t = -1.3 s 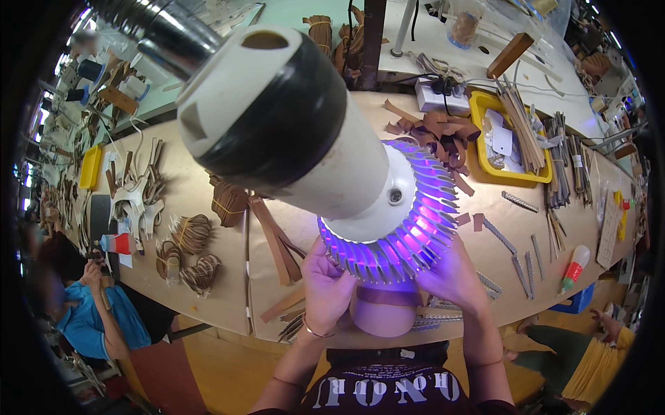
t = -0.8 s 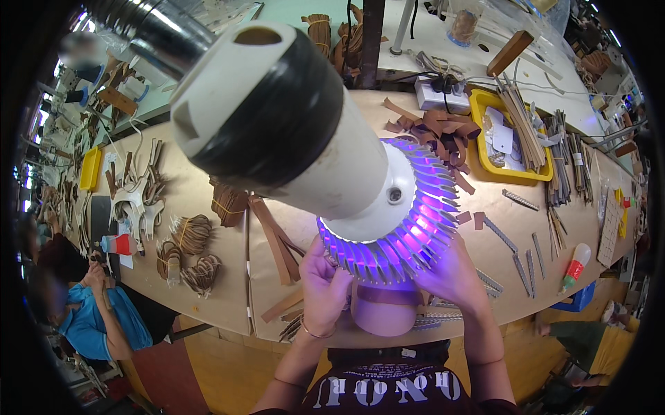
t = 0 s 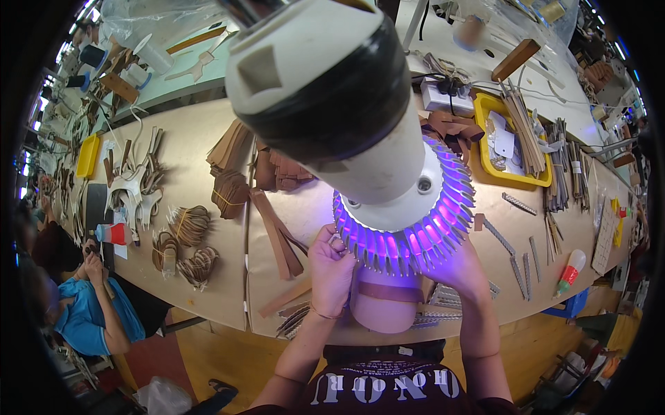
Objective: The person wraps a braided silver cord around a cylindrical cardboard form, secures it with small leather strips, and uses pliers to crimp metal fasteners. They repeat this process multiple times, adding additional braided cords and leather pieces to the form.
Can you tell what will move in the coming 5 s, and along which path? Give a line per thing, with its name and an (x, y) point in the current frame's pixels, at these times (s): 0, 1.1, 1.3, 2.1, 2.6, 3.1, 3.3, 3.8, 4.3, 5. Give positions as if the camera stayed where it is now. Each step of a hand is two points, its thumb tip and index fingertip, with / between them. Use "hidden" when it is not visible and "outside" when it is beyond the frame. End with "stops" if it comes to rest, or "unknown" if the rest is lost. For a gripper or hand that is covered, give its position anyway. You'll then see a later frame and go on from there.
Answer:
small metal snips: hidden (457, 245) (453, 242) (446, 244) (440, 244) (432, 244) (435, 242) (431, 249) (441, 252) (479, 234)
brown leather strip: hidden (401, 240) (403, 240) (400, 241) (397, 241) (391, 242) (393, 242) (390, 243) (394, 240) (426, 240)
left hand: (360, 246)/(347, 225) (388, 287)/(388, 253) (390, 292)/(387, 255) (391, 296)/(387, 255) (390, 297)/(386, 254) (388, 298)/(380, 255) (387, 299)/(379, 255) (391, 302)/(380, 256) (374, 283)/(380, 256) (424, 261)/(417, 238)
right hand: (402, 244)/(405, 218) (434, 257)/(449, 260) (436, 251)/(445, 255) (427, 250)/(432, 258) (422, 247)/(425, 257) (415, 246)/(416, 257) (420, 241)/(419, 258) (413, 244)/(412, 249) (423, 253)/(425, 247) (460, 228)/(473, 216)

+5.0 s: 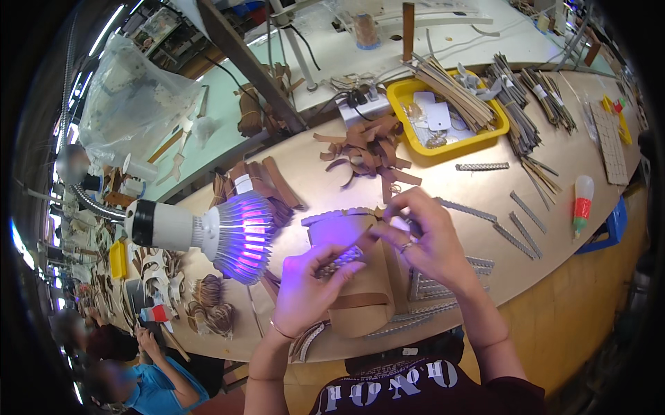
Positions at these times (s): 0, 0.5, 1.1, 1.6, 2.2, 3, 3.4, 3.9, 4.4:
braided silver cord: (341, 260) (342, 244) (360, 244) (370, 238) hidden hidden hidden hidden hidden
small metal snips: (408, 224) (373, 241) (391, 241) (397, 237) (435, 212) (405, 289) (408, 268) (447, 222) (468, 237)
brown leather strip: (356, 301) (356, 301) (356, 301) (356, 301) (356, 301) (356, 303) (348, 292) (350, 263) (351, 265)
brown leather strip: (353, 249) (357, 228) (381, 232) (391, 226) hidden hidden hidden hidden hidden
left hand: (359, 268)/(349, 250) (355, 241)/(359, 238) (376, 240)/(374, 237) (384, 234)/(382, 227) (329, 262)/(323, 251) (330, 303)/(327, 295) (318, 294)/(309, 290) (318, 269)/(300, 250) (290, 281)/(278, 264)
right hand: (385, 227)/(393, 211) (387, 249)/(367, 246) (395, 242)/(391, 261) (403, 231)/(401, 259) (440, 199)/(418, 204) (387, 303)/(395, 287) (380, 294)/(392, 281) (424, 238)/(436, 231) (450, 245)/(457, 237)

